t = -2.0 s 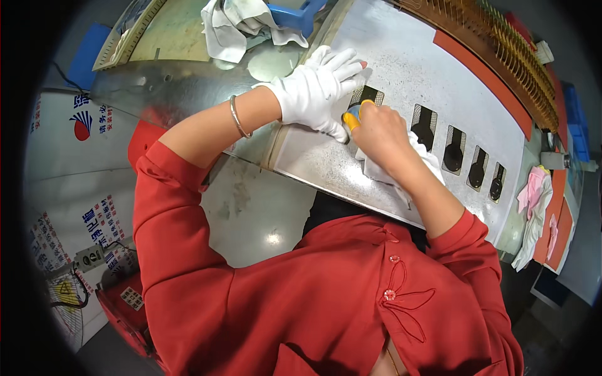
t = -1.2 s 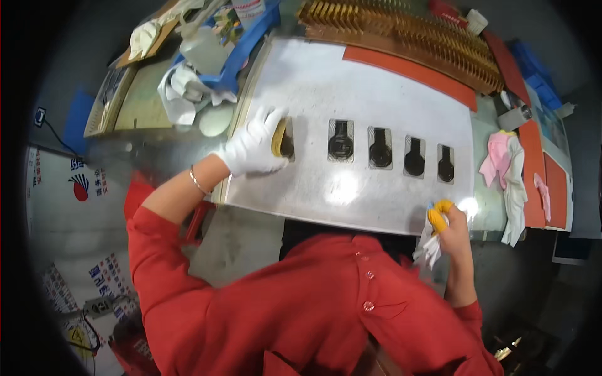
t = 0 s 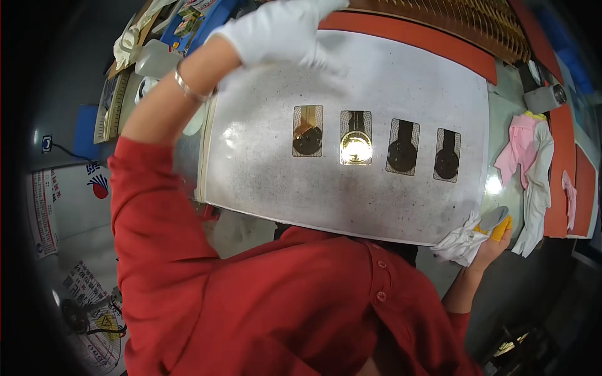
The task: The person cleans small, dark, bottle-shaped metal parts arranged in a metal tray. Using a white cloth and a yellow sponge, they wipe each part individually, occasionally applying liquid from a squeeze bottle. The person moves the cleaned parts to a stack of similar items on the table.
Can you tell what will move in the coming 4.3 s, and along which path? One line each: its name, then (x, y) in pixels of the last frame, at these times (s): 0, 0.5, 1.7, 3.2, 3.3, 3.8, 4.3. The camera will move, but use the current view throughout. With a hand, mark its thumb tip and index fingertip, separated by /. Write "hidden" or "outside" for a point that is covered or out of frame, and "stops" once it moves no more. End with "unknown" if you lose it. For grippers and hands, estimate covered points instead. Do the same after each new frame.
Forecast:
metal plate with dark bottle shape: (403, 147) (403, 147) (403, 147) (403, 147) (406, 147) (409, 157) (356, 38)
left hand: (339, 72)/(343, 2) (310, 159)/(308, 106) (357, 163)/(368, 104) (392, 159)/(403, 96) (394, 171)/(411, 117) (401, 174)/(412, 123) (365, 59)/(347, 13)

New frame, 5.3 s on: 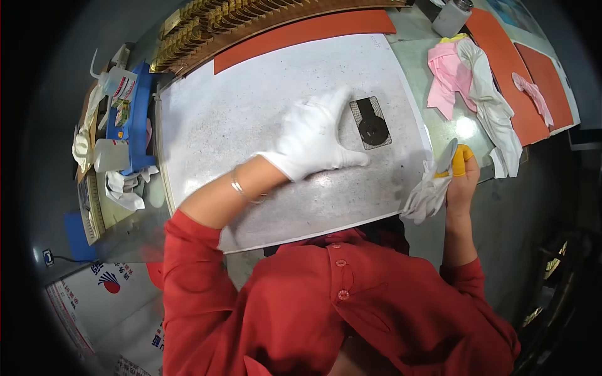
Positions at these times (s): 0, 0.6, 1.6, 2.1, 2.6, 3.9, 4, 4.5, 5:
left hand: (357, 151)/(341, 85) (370, 147)/(355, 99) (184, 56)/(175, 16) (188, 61)/(179, 23) (206, 52)/(196, 12) (344, 156)/(346, 113) (342, 156)/(344, 113) (301, 163)/(306, 104) (262, 191)/(264, 122)
right hand: (455, 151)/(449, 150) (452, 149)/(446, 149) (467, 151)/(461, 153) (467, 150)/(462, 153) (464, 148)/(457, 152) (450, 146)/(443, 147) (450, 147)/(443, 148) (454, 145)/(447, 143) (459, 145)/(452, 144)

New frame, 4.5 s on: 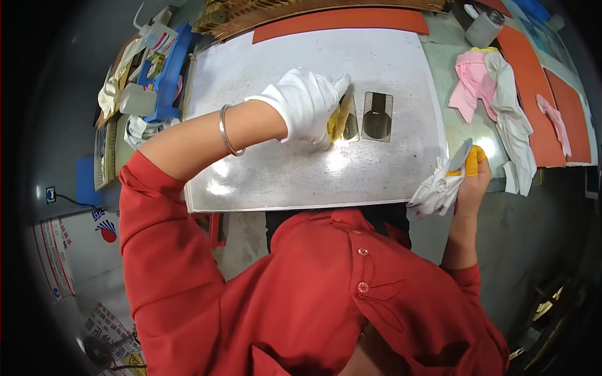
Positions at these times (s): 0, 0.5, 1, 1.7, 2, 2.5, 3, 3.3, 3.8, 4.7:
white wiping cloth with round pad: (440, 188) (444, 190) (449, 190) (454, 188) (452, 190) (451, 191) (445, 189) (443, 190) stops
left hand: (319, 135)/(335, 82) (277, 156)/(293, 91) (249, 159)/(235, 108) (221, 133)/(228, 121) (247, 115)/(255, 104) (296, 101)/(294, 79) (349, 85)/(334, 67) (347, 85)/(339, 64) (403, 86)/(393, 66) (454, 87)/(425, 64)
right hand: (470, 149)/(464, 147) (475, 151)/(469, 149) (480, 152)/(474, 147) (484, 150)/(478, 146) (483, 152)/(478, 146) (483, 153)/(477, 147) (481, 151)/(472, 147) (479, 153)/(472, 148) (476, 152)/(468, 147) (471, 150)/(464, 145)

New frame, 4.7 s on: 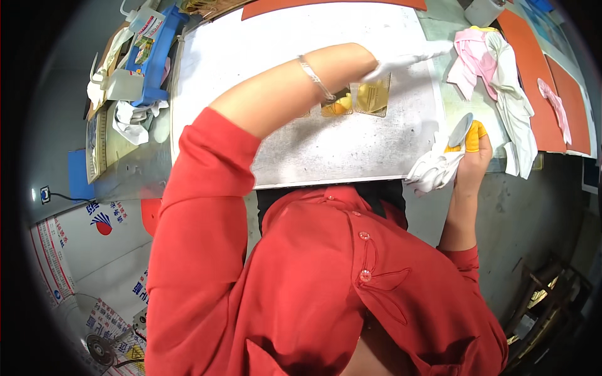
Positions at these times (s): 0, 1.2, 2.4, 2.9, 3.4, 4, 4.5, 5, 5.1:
white wiping cloth with round pad: (437, 164) (176, 49) (151, 48) (515, 146) (502, 136) (502, 150) (419, 109) (409, 97) (410, 99)
left hand: (454, 59)/(423, 37) (137, 96)/(111, 110) (138, 79)/(114, 85) (463, 49)/(486, 38) (494, 75)/(498, 76) (449, 49)/(446, 12) (376, 117)/(353, 64) (382, 105)/(356, 54) (380, 104)/(356, 54)
right hand: (470, 127)/(464, 122) (146, 23)/(143, 29) (134, 18)/(128, 28) (513, 96)/(513, 101) (494, 103)/(498, 102) (499, 108)/(505, 107) (389, 70)/(399, 67) (381, 63)/(389, 60) (382, 65)/(389, 61)

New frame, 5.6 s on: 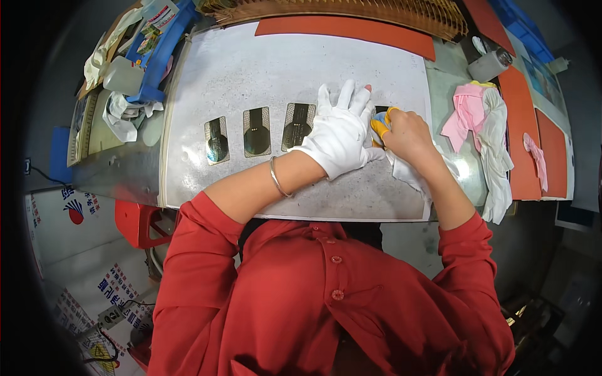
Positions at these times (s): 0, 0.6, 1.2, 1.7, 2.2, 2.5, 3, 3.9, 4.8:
white wiping cloth with round pad: (406, 166) (406, 193) (389, 182) (373, 152) (370, 174) (373, 194) (358, 186) (337, 157) (324, 182)
left hand: (376, 149)/(368, 100) (377, 168)/(372, 96) (316, 149)/(318, 93) (325, 150)/(319, 98) (329, 152)/(328, 103) (329, 170)/(329, 102) (290, 154)/(290, 96) (293, 146)/(293, 94) (259, 153)/(247, 93)
right hand: (379, 126)/(393, 127) (381, 154)/(397, 155) (369, 141)/(381, 140) (348, 112)/(353, 110) (338, 134)/(354, 134) (341, 153)/(356, 153) (331, 143)/(348, 141) (310, 118)/(319, 114) (287, 141)/(304, 136)

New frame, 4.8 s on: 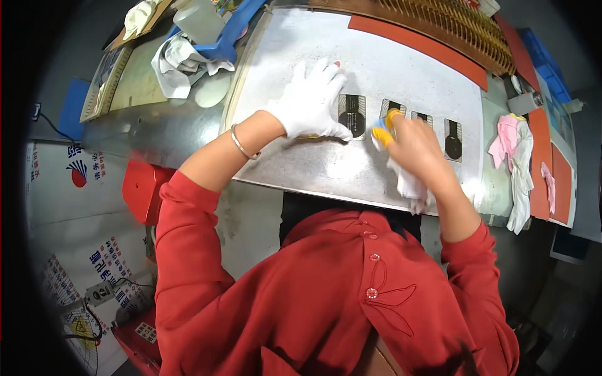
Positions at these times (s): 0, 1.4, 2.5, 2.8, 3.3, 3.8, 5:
white wiping cloth with round pad: (406, 177) (385, 186) (362, 137) (369, 161) (464, 223) (477, 213) (478, 215)
metal plate with dark bottle shape: (422, 125) (422, 125) (422, 125) (422, 125) (422, 125) hidden (439, 149)
left hand: (345, 139)/(344, 78) (332, 150)/(342, 89) (300, 137)/(297, 88) (291, 155)/(296, 91) (411, 152)/(424, 103) (446, 162)/(467, 137) (428, 159)/(446, 126)
right hand: (380, 133)/(393, 132) (351, 156)/(362, 151) (306, 116)/(314, 114) (303, 146)/(310, 143) (476, 188)/(470, 180) (498, 188)/(494, 183) (500, 188)/(495, 183)

